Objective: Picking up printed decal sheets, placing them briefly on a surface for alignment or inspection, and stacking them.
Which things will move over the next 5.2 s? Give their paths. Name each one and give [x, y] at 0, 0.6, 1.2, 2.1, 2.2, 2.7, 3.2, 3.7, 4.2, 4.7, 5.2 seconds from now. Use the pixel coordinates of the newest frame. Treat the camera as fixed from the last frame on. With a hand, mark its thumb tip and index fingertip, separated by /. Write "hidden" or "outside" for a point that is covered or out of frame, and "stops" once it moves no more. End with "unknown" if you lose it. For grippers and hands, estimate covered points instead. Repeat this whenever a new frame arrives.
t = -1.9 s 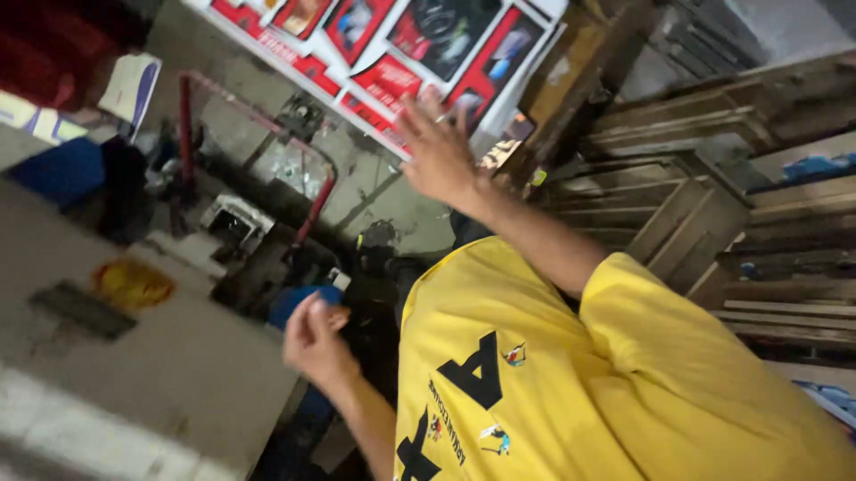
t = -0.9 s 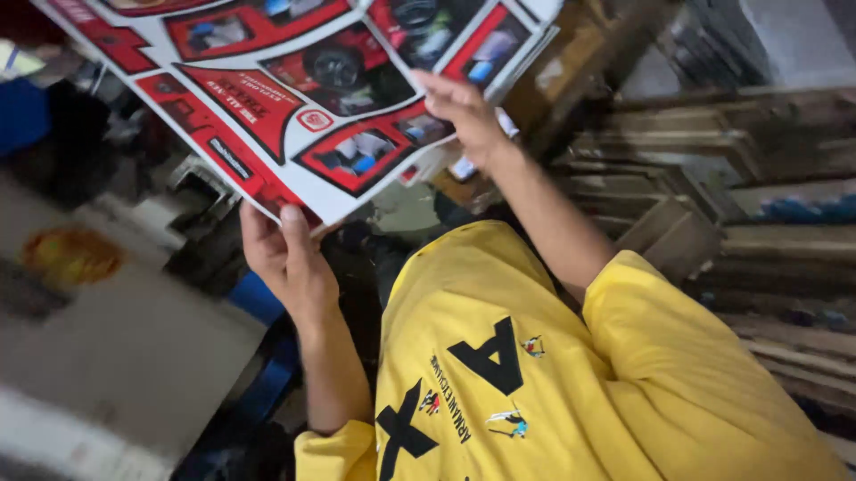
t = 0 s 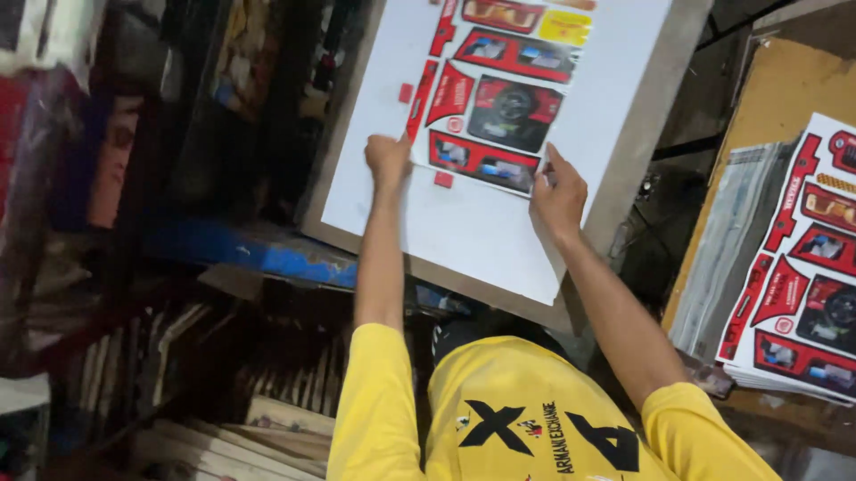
red car decal sheet: [502, 73] hidden hidden hidden [706, 19] hidden hidden hidden hidden hidden hidden
red car decal sheet: [809, 261] [800, 251] [806, 253] [571, 109] [532, 106] [428, 58] hidden hidden hidden hidden hidden
red car decal sheet: hidden hidden hidden [841, 324] [841, 324] [841, 324] [841, 324] outside outside [564, 131] [491, 58]
left hand: [404, 140]/[398, 154] [573, 288]/[568, 274] [659, 292]/[653, 297] [456, 176]/[457, 184] [439, 162]/[437, 170] [435, 162]/[430, 160] [635, 338]/[629, 324] [735, 330]/[718, 331] [703, 300]/[705, 297] [452, 173]/[443, 180] [404, 222]/[401, 201]
right hand: [539, 174]/[554, 144] [653, 276]/[688, 253] [704, 302]/[725, 276] [595, 197]/[611, 171] [570, 190]/[589, 163] [667, 227]/[667, 212] [665, 293]/[688, 272] [790, 350]/[833, 328] [778, 324]/[784, 283] [582, 214]/[598, 184] [660, 268]/[666, 248]

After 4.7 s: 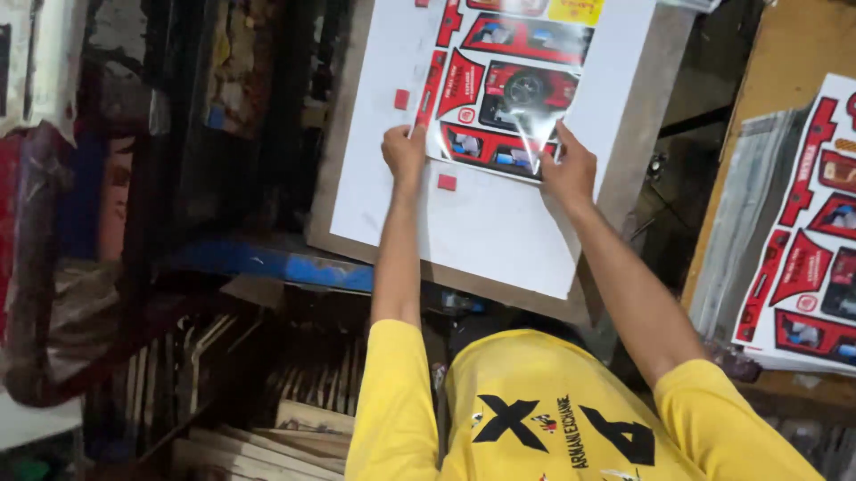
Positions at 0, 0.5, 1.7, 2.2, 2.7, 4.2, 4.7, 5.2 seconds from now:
red car decal sheet: [515, 67] outside outside outside hidden hidden hidden hidden
red car decal sheet: [809, 227] [809, 227] [719, 176] [556, 81] [525, 39] hidden [486, 78] hidden
red car decal sheet: hidden hidden [826, 259] [826, 259] [826, 259] [795, 176] [628, 126] [524, 93]
left hand: [418, 128]/[412, 136] [354, 171]/[350, 151] [748, 249]/[743, 215] [460, 181]/[460, 187] [415, 120]/[412, 131] [752, 228]/[743, 213] [524, 180]/[526, 192] [420, 167]/[411, 171]
right hand: [545, 153]/[560, 121] [620, 198]/[622, 176] [729, 283]/[742, 265] [636, 186]/[632, 161] [577, 146]/[588, 115] [758, 251]/[801, 238] [671, 222]/[678, 190] [577, 199]/[595, 162]

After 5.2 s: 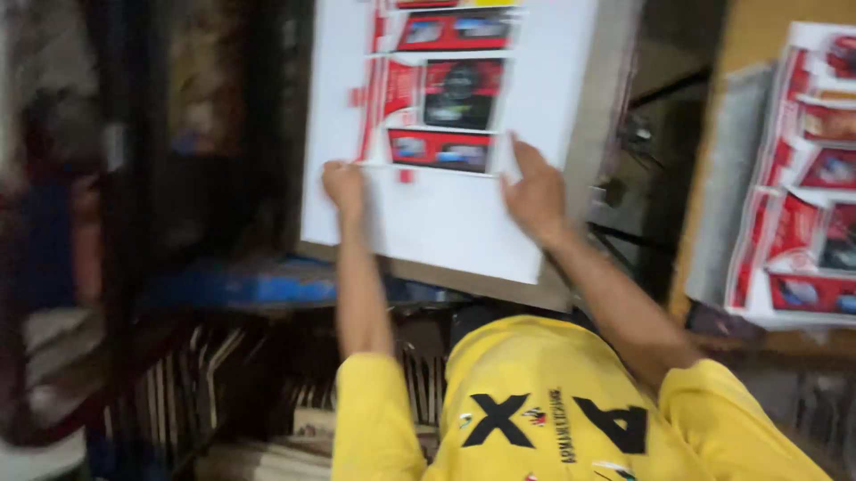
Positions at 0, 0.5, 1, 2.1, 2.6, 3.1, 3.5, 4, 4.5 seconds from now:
red car decal sheet: [807, 174] [807, 174] [737, 152] [507, 91] [370, 54] hidden hidden hidden hidden
red car decal sheet: hidden hidden hidden [804, 227] [804, 227] [804, 227] [819, 188] [807, 224] [524, 108]
left hand: [362, 161]/[355, 166] [509, 465]/[511, 457] unknown
right hand: [511, 171]/[520, 129] [642, 222]/[675, 199] [623, 221]/[627, 212] [551, 172]/[557, 142] [535, 197]/[534, 177] [662, 255]/[694, 228] [657, 248]/[654, 240] [716, 266]/[736, 243] [561, 172]/[568, 140]

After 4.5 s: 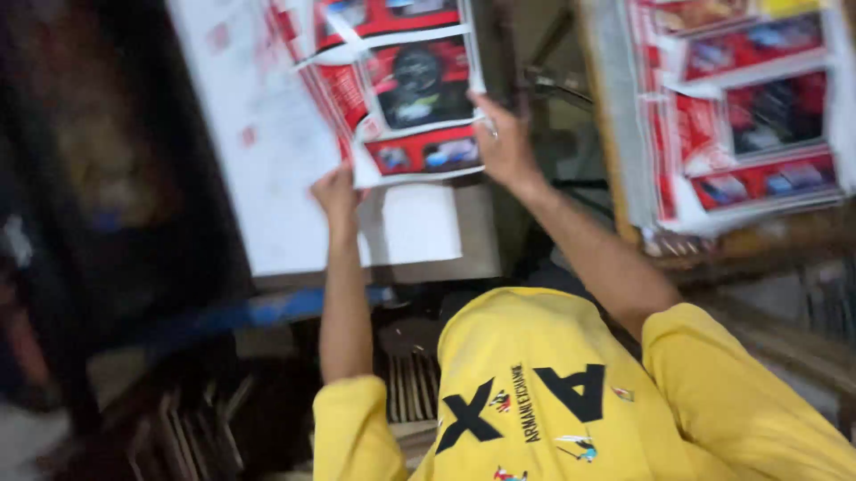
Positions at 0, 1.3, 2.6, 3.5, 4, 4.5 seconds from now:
red car decal sheet: [742, 87] [650, 60] [362, 84] hidden hidden hidden
red car decal sheet: hidden hidden [687, 80] [687, 80] [652, 66] [602, 39]
left hand: [341, 164]/[350, 171] [568, 246]/[563, 240] [321, 171]/[325, 181] [538, 231]/[537, 222] [588, 178]/[589, 178] [537, 156]/[534, 135]
right hand: [477, 123]/[472, 87] [585, 174]/[588, 154] [427, 138]/[425, 101] [613, 159]/[639, 125] [589, 171]/[603, 142] [639, 148]/[633, 115]

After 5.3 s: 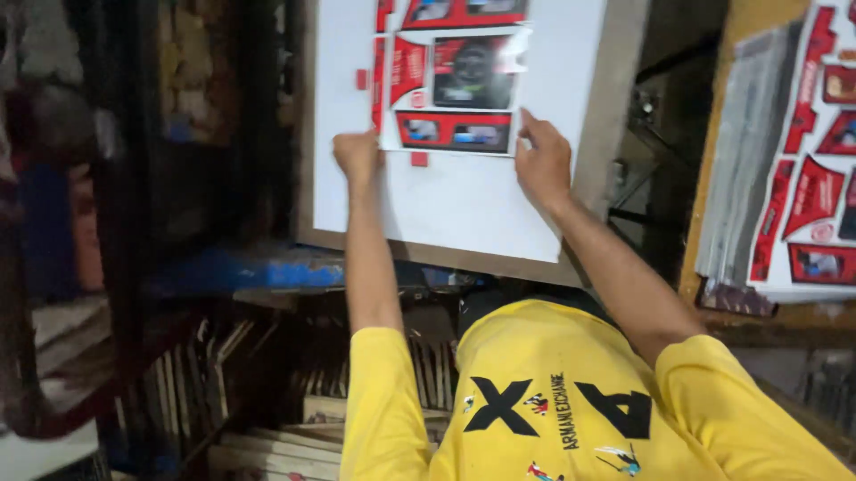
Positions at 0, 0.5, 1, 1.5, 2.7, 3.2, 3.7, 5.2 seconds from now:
red car decal sheet: [813, 147] [813, 147] [724, 129] [736, 131] [402, 29] hidden hidden hidden
red car decal sheet: hidden hidden hidden hidden outside outside [832, 173] [407, 35]
left hand: [369, 129]/[369, 144] [491, 221]/[490, 229] [620, 254]/[617, 251] [688, 178]/[683, 154] [331, 145]/[331, 136] [566, 257]/[561, 247] [633, 215]/[632, 209] [358, 168]/[354, 156]
right hand: [521, 142]/[522, 110] [665, 196]/[691, 170] [629, 224]/[629, 206] [732, 210]/[761, 189] [575, 175]/[577, 148] [619, 233]/[640, 200] [652, 218]/[672, 189] [606, 180]/[610, 158]

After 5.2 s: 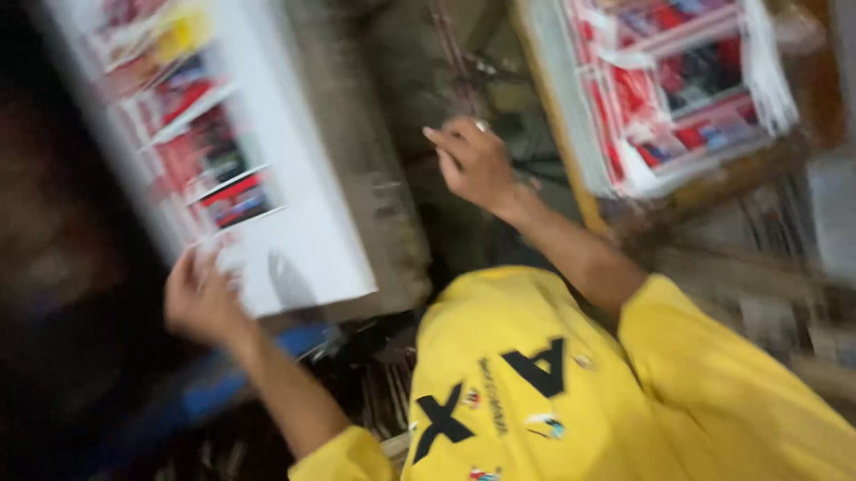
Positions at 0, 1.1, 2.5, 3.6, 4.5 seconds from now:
red car decal sheet: [669, 67] [606, 46] [224, 110] hidden hidden
red car decal sheet: hidden hidden [697, 76] [639, 32] [331, 116]
left hand: [213, 261]/[203, 251] [551, 144]/[542, 130] [244, 251]/[241, 240] [554, 122]/[542, 103] [299, 185]/[304, 189]
right hand: [444, 155]/[431, 134] [607, 121]/[627, 85] [471, 153]/[463, 117] [596, 108]/[616, 73] [409, 143]/[401, 111]

